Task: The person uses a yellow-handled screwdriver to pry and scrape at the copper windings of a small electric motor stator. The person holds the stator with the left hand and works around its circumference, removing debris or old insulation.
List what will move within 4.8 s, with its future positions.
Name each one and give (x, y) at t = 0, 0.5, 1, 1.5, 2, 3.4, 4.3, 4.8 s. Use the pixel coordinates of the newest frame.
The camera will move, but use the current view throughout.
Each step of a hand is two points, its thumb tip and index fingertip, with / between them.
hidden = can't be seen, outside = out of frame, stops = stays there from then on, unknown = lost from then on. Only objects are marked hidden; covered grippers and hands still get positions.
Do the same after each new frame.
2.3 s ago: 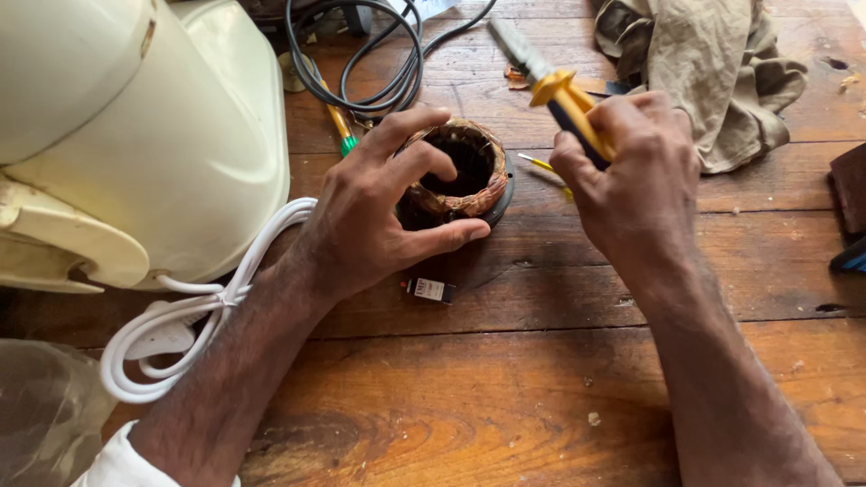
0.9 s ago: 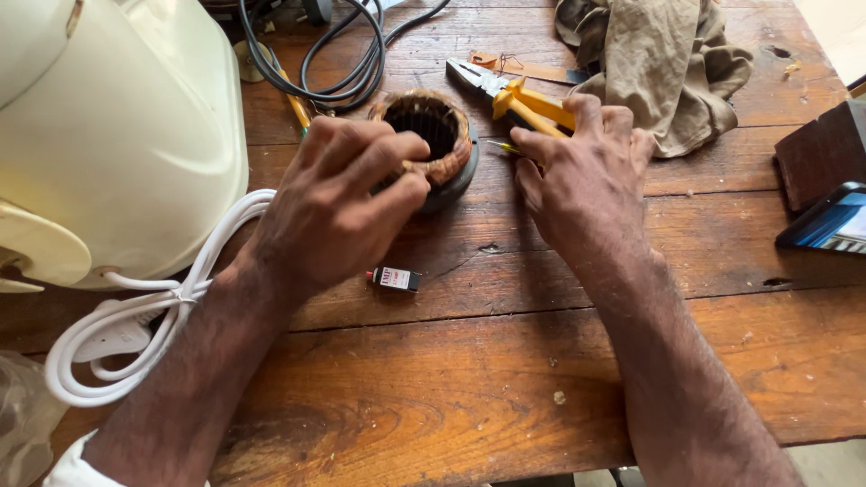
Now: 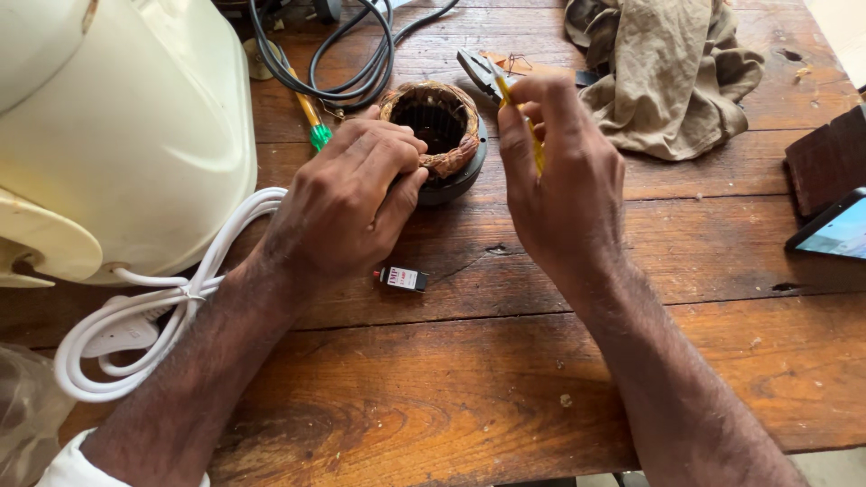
yellow-handled screwdriver: (528, 129) (526, 111) (512, 134) (499, 153) (491, 152) (492, 158) (520, 145) (518, 146)
left hand: (422, 173)/(418, 168) (419, 195)/(410, 182) (428, 183)/(392, 176) (413, 185)/(402, 183) (417, 186)/(397, 186) (416, 187)/(400, 188) (413, 184)/(389, 182) (413, 184)/(391, 184)
right hand: (515, 104)/(522, 99) (502, 114)/(510, 95) (505, 108)/(531, 86) (484, 134)/(513, 138) (482, 126)/(500, 125) (490, 135)/(502, 128) (530, 107)/(544, 103) (531, 109)/(545, 105)

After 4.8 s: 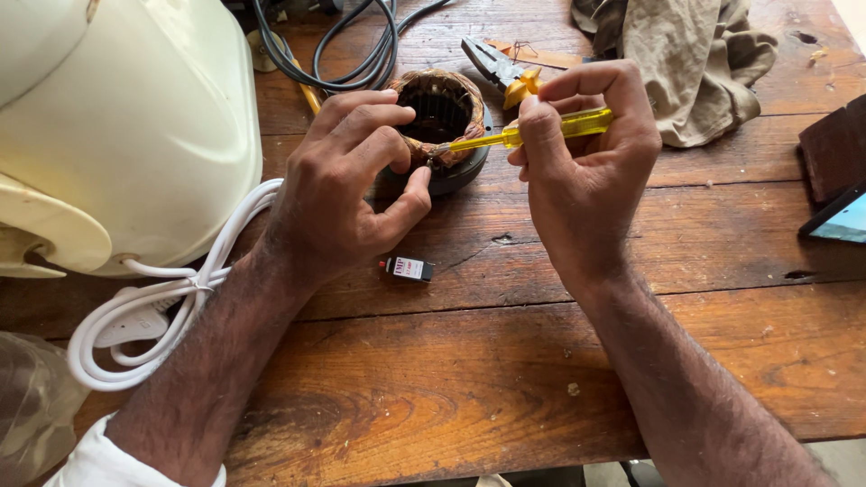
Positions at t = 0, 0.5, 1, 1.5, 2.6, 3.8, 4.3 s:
yellow-handled screwdriver: (524, 134) (525, 134) (525, 132) (525, 134) (505, 141) stops
right hand: (538, 97)/(552, 92) (538, 97)/(551, 97) (538, 97)/(553, 88) (538, 97)/(553, 90) (517, 106)/(532, 114) stops

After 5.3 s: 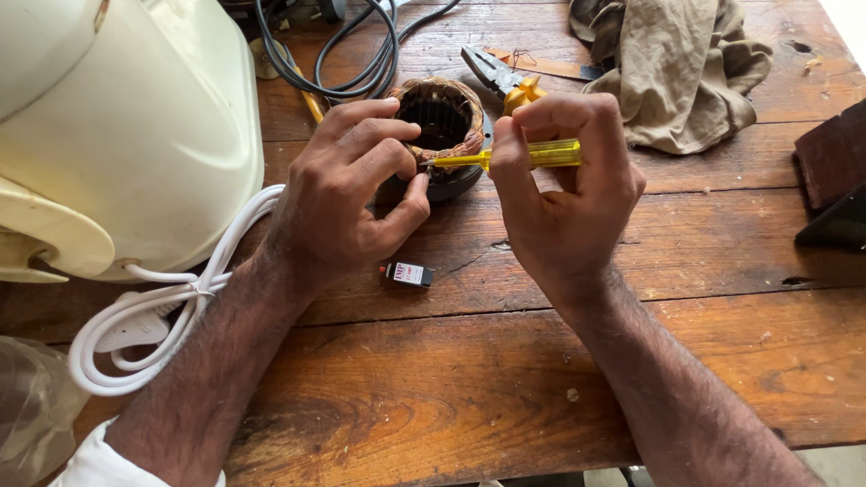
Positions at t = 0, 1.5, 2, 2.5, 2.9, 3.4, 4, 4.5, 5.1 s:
yellow-handled screwdriver: (501, 157) (502, 144) (505, 146) (505, 143) (503, 144) (518, 143) (512, 163) (518, 159) (507, 165)
left hand: (418, 179)/(404, 176) (430, 186)/(425, 147) (430, 188)/(427, 146) (432, 182)/(422, 134) (429, 183)/(421, 135) (443, 202)/(432, 131) (454, 207)/(432, 141) (453, 204)/(428, 143) (451, 200)/(426, 137)
right hand: (512, 120)/(527, 128) (510, 110)/(525, 105) (515, 109)/(530, 108) (516, 110)/(531, 109) (512, 109)/(524, 106) (537, 104)/(552, 103) (522, 115)/(533, 122) (525, 118)/(525, 115) (521, 130)/(520, 125)

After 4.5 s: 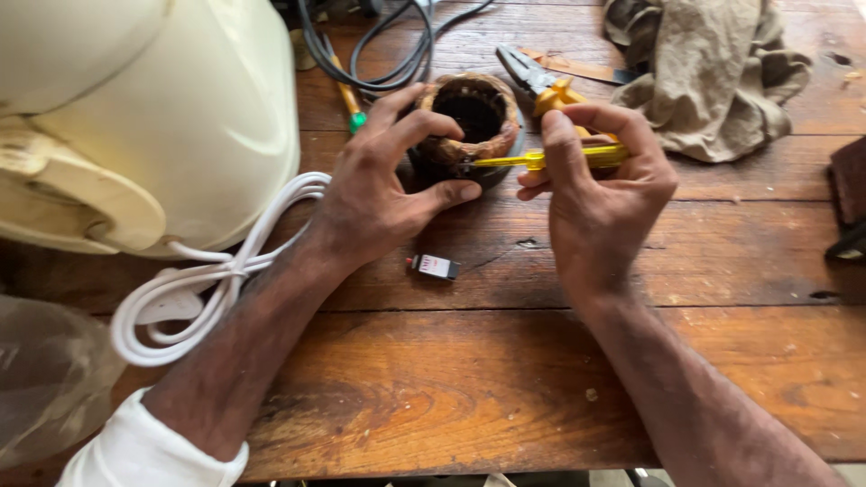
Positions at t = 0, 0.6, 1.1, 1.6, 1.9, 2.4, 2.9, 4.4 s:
yellow-handled screwdriver: (547, 160) (534, 165) (533, 163) (528, 157) (552, 145) (545, 151) (538, 133) (547, 137)
left hand: (478, 201)/(456, 139) (476, 197)/(454, 133) (475, 198)/(453, 133) (476, 198)/(455, 132) (474, 175)/(436, 107) (457, 168)/(440, 165) (459, 169)/(446, 156) (474, 192)/(456, 133)
right hand: (556, 119)/(557, 116) (550, 130)/(548, 126) (549, 127)/(545, 122) (542, 120)/(539, 120) (572, 101)/(572, 104) (563, 108)/(552, 118) (562, 111)/(566, 105) (550, 105)/(568, 103)

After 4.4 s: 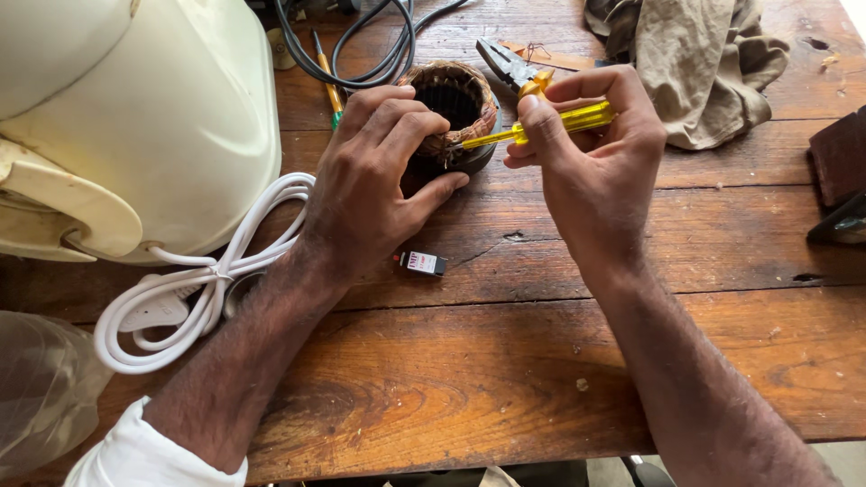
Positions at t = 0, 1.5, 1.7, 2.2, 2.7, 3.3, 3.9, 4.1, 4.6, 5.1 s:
yellow-handled screwdriver: (530, 130) (522, 154) (523, 153) (524, 141) (525, 142) (548, 128) (551, 125) (552, 124) (546, 127) (565, 119)
left hand: (461, 187)/(440, 129) (447, 159)/(409, 103) (448, 158)/(418, 109) (447, 160)/(419, 117) (439, 154)/(433, 134) (445, 130)/(429, 131) (446, 143)/(438, 131) (433, 124)/(423, 125) (413, 96)/(410, 103) (479, 166)/(435, 187)
right hand: (532, 98)/(550, 95) (538, 122)/(556, 135) (533, 121)/(551, 134) (540, 106)/(553, 121) (534, 107)/(553, 120) (565, 93)/(583, 109) (572, 90)/(589, 106) (573, 88)/(590, 104) (568, 91)/(585, 107) (592, 83)/(607, 97)

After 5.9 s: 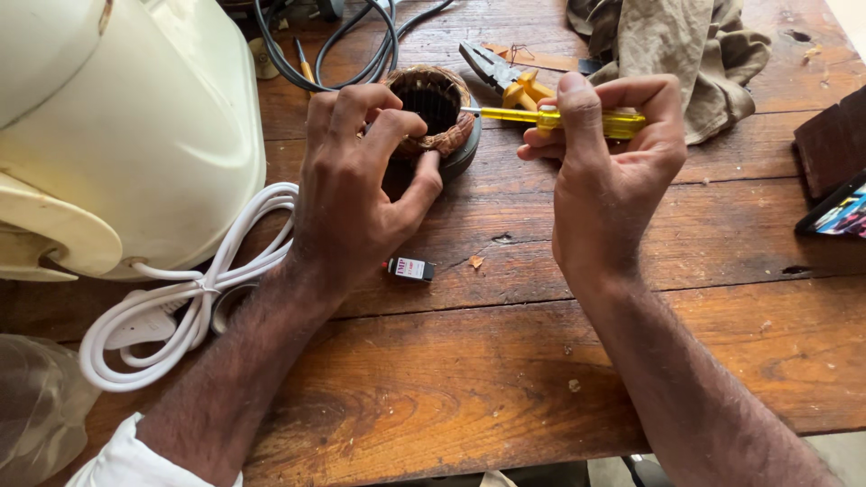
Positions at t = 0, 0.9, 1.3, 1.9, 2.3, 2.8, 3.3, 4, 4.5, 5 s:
yellow-handled screwdriver: (552, 119) (509, 136) stops
right hand: (577, 83)/(594, 93) (517, 104)/(537, 102) (525, 103)/(545, 101) (529, 99)/(548, 97) (527, 101)/(548, 99) (515, 109)/(537, 99) (512, 109)/(531, 103) (514, 110)/(531, 104) (515, 109)/(531, 103) (515, 101)/(534, 99)

